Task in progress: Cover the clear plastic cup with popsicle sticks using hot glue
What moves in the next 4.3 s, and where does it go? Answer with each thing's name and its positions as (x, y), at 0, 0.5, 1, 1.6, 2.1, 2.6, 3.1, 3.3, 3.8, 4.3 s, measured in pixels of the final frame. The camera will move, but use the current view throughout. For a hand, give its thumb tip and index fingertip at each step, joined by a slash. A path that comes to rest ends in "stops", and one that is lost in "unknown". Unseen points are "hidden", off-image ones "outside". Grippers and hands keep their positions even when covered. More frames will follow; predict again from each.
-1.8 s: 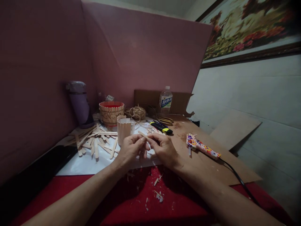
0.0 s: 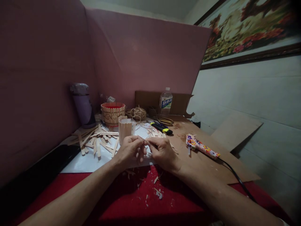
left hand: (147, 140)/(147, 146) (147, 137)/(143, 139) (147, 136)/(144, 142) (145, 134)/(142, 140) (142, 132)/(140, 138) (143, 132)/(140, 137) (145, 133)/(141, 138) (145, 134)/(141, 138) (146, 134)/(141, 138) (149, 138)/(145, 143)
right hand: (147, 143)/(145, 153) (149, 139)/(148, 147) (144, 139)/(148, 148) (146, 140)/(148, 145) (148, 146)/(145, 146) (145, 141)/(147, 144) (144, 141)/(148, 145) (147, 143)/(148, 145) (147, 142)/(148, 144) (152, 137)/(149, 137)

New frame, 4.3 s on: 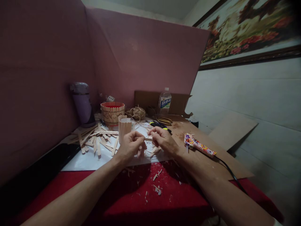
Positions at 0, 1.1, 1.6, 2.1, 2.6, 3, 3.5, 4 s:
wooden popsicle stick: (147, 139) (146, 137) (143, 132) (149, 130) (148, 135) (147, 133) (146, 135) (149, 135)
left hand: (148, 137)/(144, 141) (147, 137)/(147, 144) (143, 134)/(143, 141) (145, 133)/(146, 140) (149, 138)/(146, 148) (145, 138)/(147, 145) (143, 142)/(144, 148) (148, 140)/(149, 147)
right hand: (151, 136)/(148, 136) (149, 136)/(148, 137) (151, 136)/(150, 134) (147, 133)/(149, 138) (147, 139)/(150, 143) (150, 138)/(147, 140) (146, 141)/(145, 145) (153, 136)/(153, 140)

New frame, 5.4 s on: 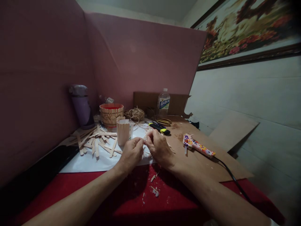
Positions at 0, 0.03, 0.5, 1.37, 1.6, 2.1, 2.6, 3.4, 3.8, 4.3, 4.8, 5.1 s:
right hand: (149, 135)/(149, 138) (150, 134)/(150, 136) (148, 137)/(146, 139) (146, 137)/(146, 140) (143, 134)/(146, 141) (146, 137)/(148, 142) (147, 138)/(148, 142) (146, 139)/(150, 143) (146, 139)/(150, 142) (146, 139)/(148, 143) (146, 136)/(150, 138) (144, 136)/(148, 141)

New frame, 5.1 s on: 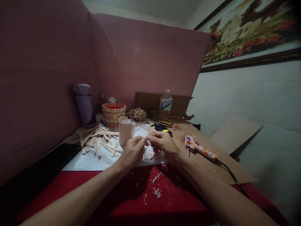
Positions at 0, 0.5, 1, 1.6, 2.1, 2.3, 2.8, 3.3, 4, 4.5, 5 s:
right hand: (146, 136)/(151, 142) (150, 136)/(151, 139) (152, 132)/(153, 137) (151, 133)/(153, 137) (151, 135)/(152, 137) (152, 137)/(151, 135) (148, 136)/(149, 139) (148, 142)/(149, 144) (147, 140)/(149, 143) stops

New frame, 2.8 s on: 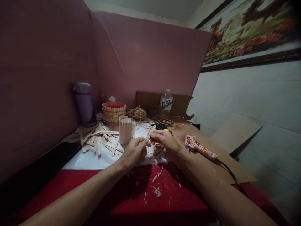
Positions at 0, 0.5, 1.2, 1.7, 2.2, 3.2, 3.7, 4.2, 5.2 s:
left hand: (151, 139)/(150, 145) (148, 139)/(147, 147) (149, 139)/(147, 148) (148, 139)/(147, 148) (147, 139)/(147, 148) stops
right hand: (149, 135)/(149, 138) (148, 141)/(149, 143) (147, 139)/(149, 142) (147, 139)/(149, 143) (148, 138)/(150, 143) stops

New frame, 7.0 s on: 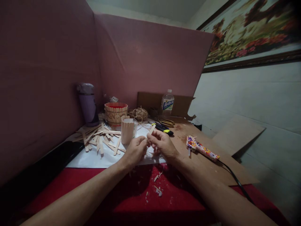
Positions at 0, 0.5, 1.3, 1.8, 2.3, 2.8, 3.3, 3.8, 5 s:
wooden popsicle stick: (150, 132) (150, 132) (151, 133) (150, 134) (150, 132) (149, 144) (151, 135) stops
right hand: (148, 135)/(151, 140) (150, 131)/(153, 137) (148, 136)/(152, 142) (148, 136)/(152, 144) (150, 133)/(151, 137) (150, 133)/(155, 139) (152, 131)/(151, 138) (150, 137)/(149, 138) (149, 137)/(149, 140)

